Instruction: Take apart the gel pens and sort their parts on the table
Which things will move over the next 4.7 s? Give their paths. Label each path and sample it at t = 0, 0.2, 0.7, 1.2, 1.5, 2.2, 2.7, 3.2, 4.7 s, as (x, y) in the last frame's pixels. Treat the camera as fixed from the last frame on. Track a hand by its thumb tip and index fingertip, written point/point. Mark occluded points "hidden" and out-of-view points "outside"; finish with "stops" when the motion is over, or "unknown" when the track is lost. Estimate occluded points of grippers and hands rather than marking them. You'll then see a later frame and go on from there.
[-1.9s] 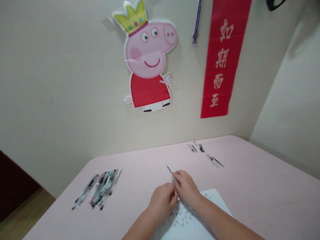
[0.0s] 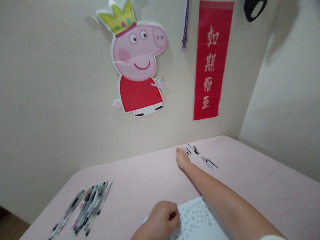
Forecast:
gel pen with black grip: hidden hidden hidden hidden hidden (104, 189) (162, 192) (160, 194) (154, 196)
clear pen cap with black clip: hidden hidden hidden hidden hidden (110, 178) (167, 186) (163, 191) (169, 182)
left hand: (175, 218)/(177, 225) (175, 217)/(177, 224) (173, 222)/(174, 228) (145, 198)/(147, 197) (99, 199)/(101, 194) (99, 197)/(102, 192) (156, 200)/(161, 195) (162, 198)/(164, 196) (161, 198)/(159, 193)
right hand: (179, 156)/(175, 149) (171, 170)/(167, 164) (168, 189)/(162, 184) (166, 196)/(161, 190) (166, 197)/(160, 191) (167, 195)/(161, 189) (171, 180)/(168, 178) (164, 188)/(164, 188) (173, 179)/(171, 181)

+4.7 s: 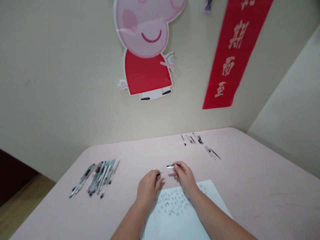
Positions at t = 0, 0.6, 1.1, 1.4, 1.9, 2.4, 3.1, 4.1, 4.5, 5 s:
gel pen with black grip: (155, 176) (157, 175) (157, 176) (156, 177) (153, 177) (155, 177) (153, 177) (149, 175) (143, 173) (163, 180)
translucent ink refill: hidden hidden hidden hidden hidden hidden (165, 173) (164, 173) (175, 160) (174, 164)
left hand: (161, 178)/(160, 174) (160, 177)/(162, 176) (160, 178)/(163, 176) (160, 178)/(163, 178) (161, 178)/(164, 178) (161, 178)/(164, 178) (158, 177)/(161, 178) (154, 177)/(158, 175) (148, 174)/(151, 172) (169, 185)/(175, 184)
right hand: (174, 164)/(173, 165) (174, 171)/(170, 168) (167, 174)/(164, 177) (168, 175)/(165, 176) (167, 175)/(166, 178) (167, 174)/(166, 178) (171, 173)/(168, 172) (170, 173)/(167, 174) (182, 161)/(181, 161) (179, 166)/(174, 165)

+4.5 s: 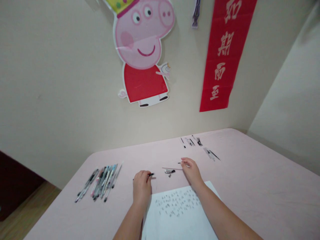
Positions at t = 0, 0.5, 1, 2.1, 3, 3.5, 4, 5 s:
gel pen with black grip: (144, 177) (164, 183) (166, 183) (160, 177) (196, 155) (200, 151) (199, 151) (201, 154)
translucent ink refill: (174, 163) (174, 167) (174, 173) hidden hidden hidden hidden hidden
left hand: (149, 177)/(152, 175) (169, 187)/(175, 186) (162, 183)/(166, 183) (174, 205)/(173, 212) (174, 203)/(174, 209) stops
right hand: (182, 163)/(181, 164) (179, 168)/(174, 168) (177, 173)/(170, 173) (164, 185)/(156, 176) (198, 160)/(190, 153) (200, 156)/(194, 149) (200, 156)/(194, 148) (194, 155)/(188, 150)

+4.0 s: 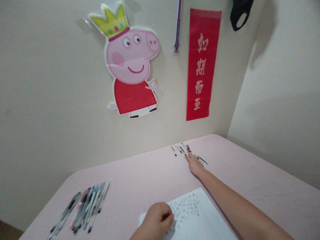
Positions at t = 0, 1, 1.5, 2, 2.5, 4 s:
gel pen with black grip: (189, 158) (191, 162) (192, 164) stops
clear gel pen: (106, 196) (106, 196) (106, 196) (106, 196) (107, 192) (150, 190)
left hand: (170, 218)/(170, 223) (169, 217)/(171, 223) (167, 217)/(163, 225) (162, 209)/(164, 216) (109, 198)/(109, 193) (138, 199)/(145, 191)
right hand: (191, 163)/(184, 156) (185, 163)/(180, 158) (163, 192)/(156, 190) (166, 195)/(156, 193) (167, 196)/(157, 194) (164, 185)/(161, 182)

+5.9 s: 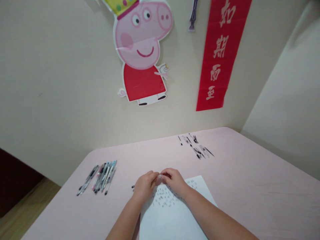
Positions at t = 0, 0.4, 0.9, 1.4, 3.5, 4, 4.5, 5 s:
clear gel pen: (147, 180) (147, 178) (149, 174) (151, 172) stops
small black end plug: (133, 187) (133, 184) (146, 180) (160, 176) (164, 171) stops
left hand: (156, 179)/(160, 177) (156, 177)/(158, 172) (152, 174)/(156, 172) (145, 165)/(146, 166) (147, 169)/(147, 168) stops
right hand: (163, 177)/(159, 177) (164, 174)/(161, 173) (172, 170)/(168, 169) (172, 170)/(169, 170) (165, 169)/(165, 177) stops

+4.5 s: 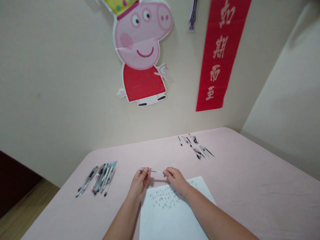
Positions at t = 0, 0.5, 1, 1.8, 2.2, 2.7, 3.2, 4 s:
clear gel pen: (151, 171) (151, 171) (151, 171) (149, 170) (150, 170) (129, 169) (154, 183) (166, 175)
black-ink refill with clear tail: hidden hidden hidden hidden hidden (156, 169) (164, 163) (164, 161)
left hand: (147, 169)/(147, 169) (147, 169)/(147, 169) (148, 169)/(146, 169) (146, 168)/(145, 169) (146, 169)/(145, 169) (127, 166)/(128, 168) (155, 171)/(148, 163) (164, 169)/(164, 169)
right hand: (164, 172)/(165, 178) (164, 172)/(164, 179) (165, 174)/(164, 175) (167, 172)/(166, 171) (167, 171)/(163, 169) (168, 172)/(166, 173) (173, 167)/(170, 169) (173, 165)/(170, 168)

